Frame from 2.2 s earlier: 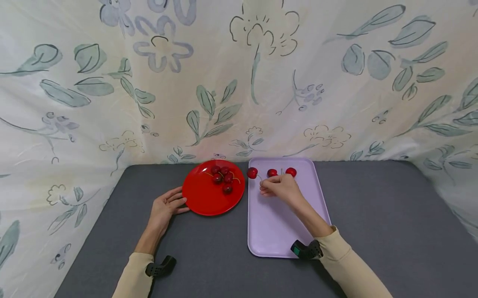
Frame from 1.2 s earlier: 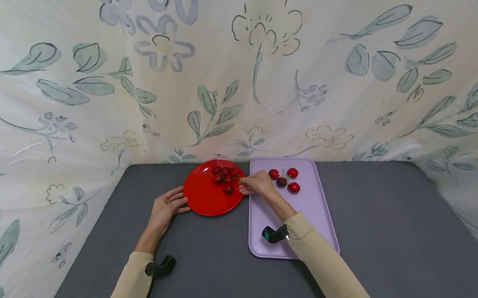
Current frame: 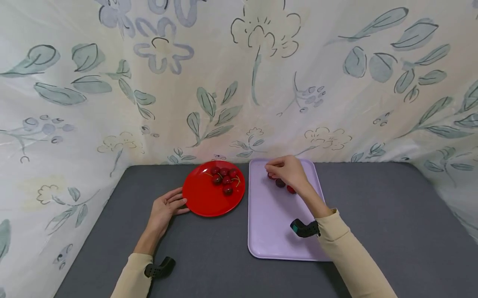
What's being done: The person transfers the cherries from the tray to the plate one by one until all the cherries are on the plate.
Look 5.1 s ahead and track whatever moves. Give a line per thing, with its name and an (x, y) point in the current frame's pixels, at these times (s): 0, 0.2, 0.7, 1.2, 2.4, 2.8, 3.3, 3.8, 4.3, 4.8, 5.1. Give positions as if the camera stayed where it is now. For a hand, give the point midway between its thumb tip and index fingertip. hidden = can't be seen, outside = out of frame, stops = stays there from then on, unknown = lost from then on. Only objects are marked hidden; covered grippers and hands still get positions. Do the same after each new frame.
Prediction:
red cherry: (291, 173) (291, 173) (291, 173) (289, 170) (285, 151) (262, 162) (243, 174) (235, 182) stops
right hand: (268, 168) (283, 169) (293, 181) (292, 180) (289, 160) (268, 172) (246, 182) (239, 191) (239, 191) (246, 181) (263, 171)

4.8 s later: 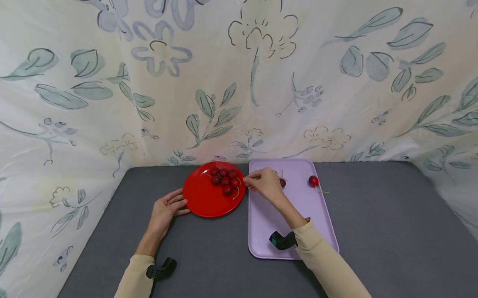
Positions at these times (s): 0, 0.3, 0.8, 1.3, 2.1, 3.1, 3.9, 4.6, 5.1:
red cherry: (314, 181) (314, 181) (314, 181) (314, 181) (313, 184) (271, 183) (225, 183) (216, 182) (216, 186)
right hand: (246, 180) (262, 170) (308, 175) (321, 188) (326, 194) (281, 191) (232, 190) (220, 190) (219, 192)

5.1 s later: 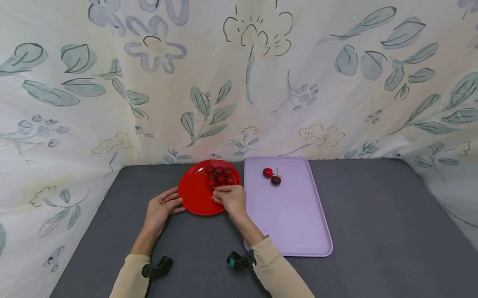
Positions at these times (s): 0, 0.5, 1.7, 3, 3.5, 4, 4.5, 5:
red cherry: (212, 184) (212, 187) (207, 192) stops
red cherry: (267, 172) (267, 172) (267, 172) (267, 172) (269, 171) (270, 155) (242, 167) (219, 179)
right hand: (215, 190) (216, 192) (228, 183) (284, 175) (281, 175) (276, 165) (247, 178) (222, 188)

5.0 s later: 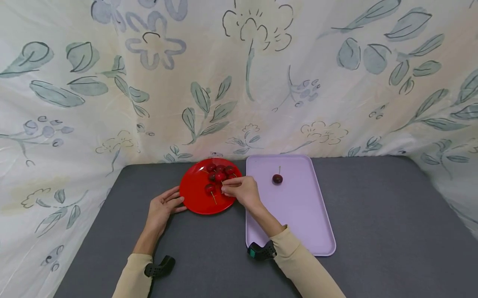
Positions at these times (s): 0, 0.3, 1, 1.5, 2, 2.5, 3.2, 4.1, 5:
red cherry: (220, 177) (216, 180) (214, 183) stops
dark red cherry: (277, 179) (277, 179) (277, 179) (277, 179) (277, 179) (277, 179) (275, 179) (256, 173) (214, 190)
right hand: (224, 186) (219, 188) (219, 191) (222, 188) (253, 169) (285, 169) (282, 179) (263, 181) (222, 197)

